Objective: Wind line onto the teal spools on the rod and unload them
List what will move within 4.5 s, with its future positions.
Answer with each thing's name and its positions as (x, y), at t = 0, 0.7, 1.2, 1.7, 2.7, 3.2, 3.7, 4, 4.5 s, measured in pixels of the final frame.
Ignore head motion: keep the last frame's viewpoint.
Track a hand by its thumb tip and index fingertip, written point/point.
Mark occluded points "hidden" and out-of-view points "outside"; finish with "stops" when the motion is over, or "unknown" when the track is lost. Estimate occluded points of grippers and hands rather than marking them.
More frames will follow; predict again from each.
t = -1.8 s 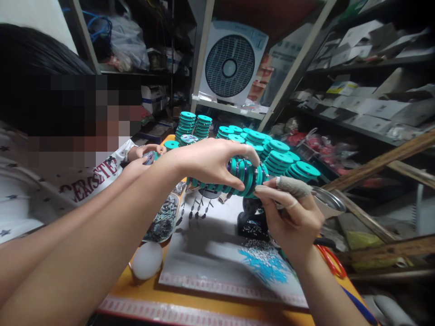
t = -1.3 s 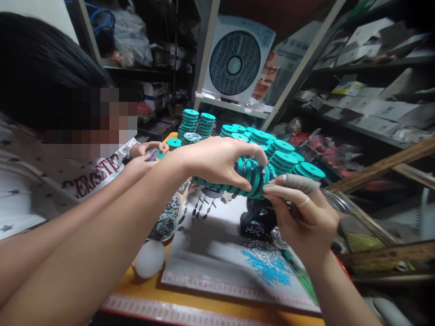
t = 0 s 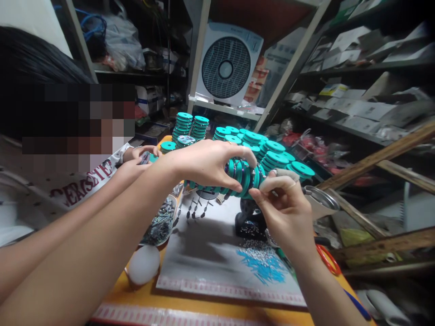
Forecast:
row of teal spools on a rod: (230, 177) (236, 179) (233, 178) (233, 179) (229, 176) (228, 176) (224, 176) (223, 177) (220, 178)
left hand: (243, 188)/(257, 167) (240, 177)/(243, 165) (230, 159)/(239, 157) (220, 154)/(237, 159) (216, 170)/(230, 148) (216, 173)/(232, 156) (216, 175)/(231, 153) (218, 176)/(232, 161) (217, 174)/(229, 163)
right hand: (254, 190)/(262, 194) (251, 251)/(245, 253) (243, 250)/(242, 253) (250, 247)/(247, 255) (260, 188)/(267, 182) (242, 182)/(246, 182) (238, 181)/(238, 186) (240, 185)/(242, 189) (239, 192)/(234, 199)

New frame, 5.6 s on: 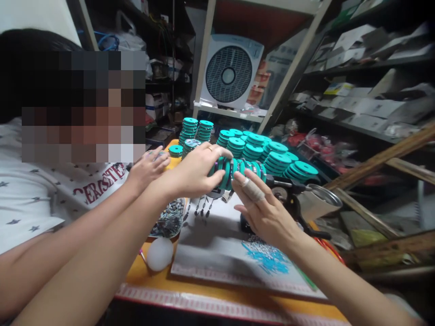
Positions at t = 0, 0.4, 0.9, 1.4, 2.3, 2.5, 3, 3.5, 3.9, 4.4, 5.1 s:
left hand: (224, 171)/(233, 160) (227, 157)/(232, 150) (229, 155)/(233, 153) (234, 147)/(232, 147) (232, 166)/(241, 158) (231, 166)/(240, 158) (230, 166)/(238, 158) (231, 167)/(238, 159) (231, 166)/(238, 159) (182, 195)/(185, 176) (185, 215)/(185, 221)
right hand: (242, 207)/(231, 190) (249, 240)/(242, 240) (252, 234)/(248, 237) (262, 177)/(260, 175) (252, 171)/(246, 170) (251, 172)/(244, 172) (251, 175)/(242, 176) (252, 191)/(241, 177) (251, 192)/(243, 177) (225, 236)/(215, 225) (207, 233)/(206, 232)

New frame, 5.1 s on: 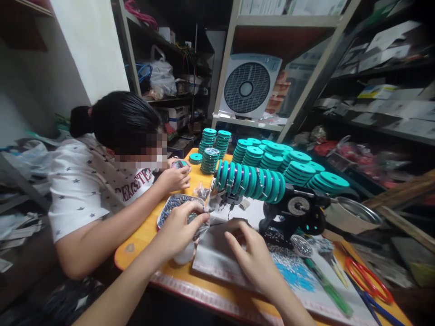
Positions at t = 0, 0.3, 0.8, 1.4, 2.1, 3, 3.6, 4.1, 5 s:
left hand: (208, 214)/(207, 220) (208, 226)/(208, 232) (182, 201)/(183, 203) unknown
right hand: (227, 233)/(225, 233) (237, 238)/(227, 220) (247, 219)/(236, 206) (286, 254)/(275, 250) (270, 247)/(268, 250) (263, 153)/(264, 152) (260, 147)/(260, 149) (249, 146)/(250, 148) (265, 148)/(264, 151)

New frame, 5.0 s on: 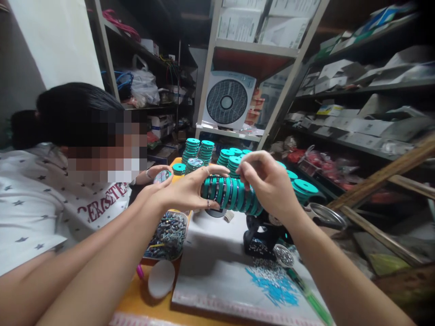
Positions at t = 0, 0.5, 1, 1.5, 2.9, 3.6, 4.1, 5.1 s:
left hand: (219, 207)/(230, 174) (221, 198)/(228, 178) (220, 198)/(227, 180) (220, 198)/(227, 180) (219, 195)/(225, 179) (220, 194)/(225, 179) (220, 194)/(225, 178) (217, 204)/(221, 175)
right hand: (243, 164)/(243, 166) (236, 176)/(235, 177) (228, 195)/(225, 194) (226, 196)/(223, 194) (230, 197)/(227, 194) (232, 200)/(224, 190) (230, 211)/(220, 194) (258, 269)/(253, 272)

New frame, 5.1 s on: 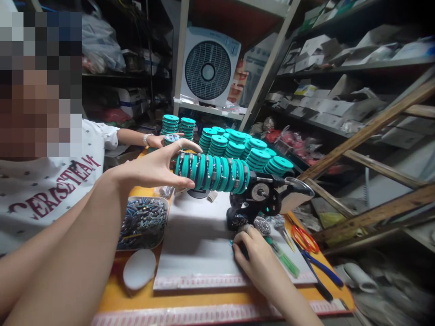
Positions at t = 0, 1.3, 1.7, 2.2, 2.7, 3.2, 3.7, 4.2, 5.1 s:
row of teal spools on a rod: (212, 173) (199, 171) (199, 171) (199, 172) (199, 171) (202, 172) (211, 173) (210, 172) (201, 172)
left hand: (197, 186)/(202, 153) (194, 179)/(200, 155) (194, 179)/(200, 155) (194, 180)/(199, 156) (194, 181)/(199, 156) (194, 180)/(200, 155) (186, 186)/(193, 153) (187, 182)/(193, 155) (187, 176)/(192, 154)
right hand: (240, 243)/(236, 246) (203, 161)/(200, 161) (201, 164)/(198, 162) (208, 170)/(201, 169) (207, 177)/(193, 173) (210, 186)/(194, 173) (256, 226)/(245, 213) (246, 248)/(242, 252) (210, 168)/(204, 169)

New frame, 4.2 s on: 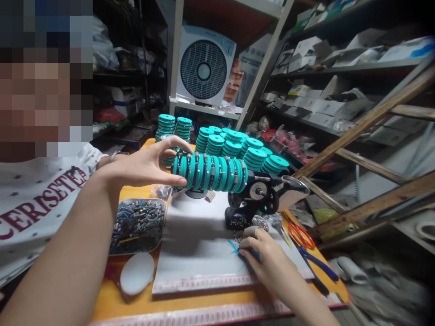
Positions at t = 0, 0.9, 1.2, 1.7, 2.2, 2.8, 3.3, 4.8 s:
row of teal spools on a rod: (209, 172) (201, 171) (200, 172) (198, 173) (197, 173) (207, 169) (208, 168) (201, 169)
left hand: (187, 182)/(192, 154) (186, 176)/(191, 154) (187, 176)/(191, 154) (187, 176)/(192, 154) (186, 178)/(191, 154) (184, 191)/(191, 161) (184, 189)/(192, 160) (187, 178)/(191, 153)
right hand: (246, 247)/(242, 251) (209, 167)/(203, 169) (194, 159)/(191, 163) (191, 159)/(190, 163) (193, 158)/(192, 164) (206, 201)/(194, 194) (195, 209)/(186, 201) (197, 159)/(194, 162)

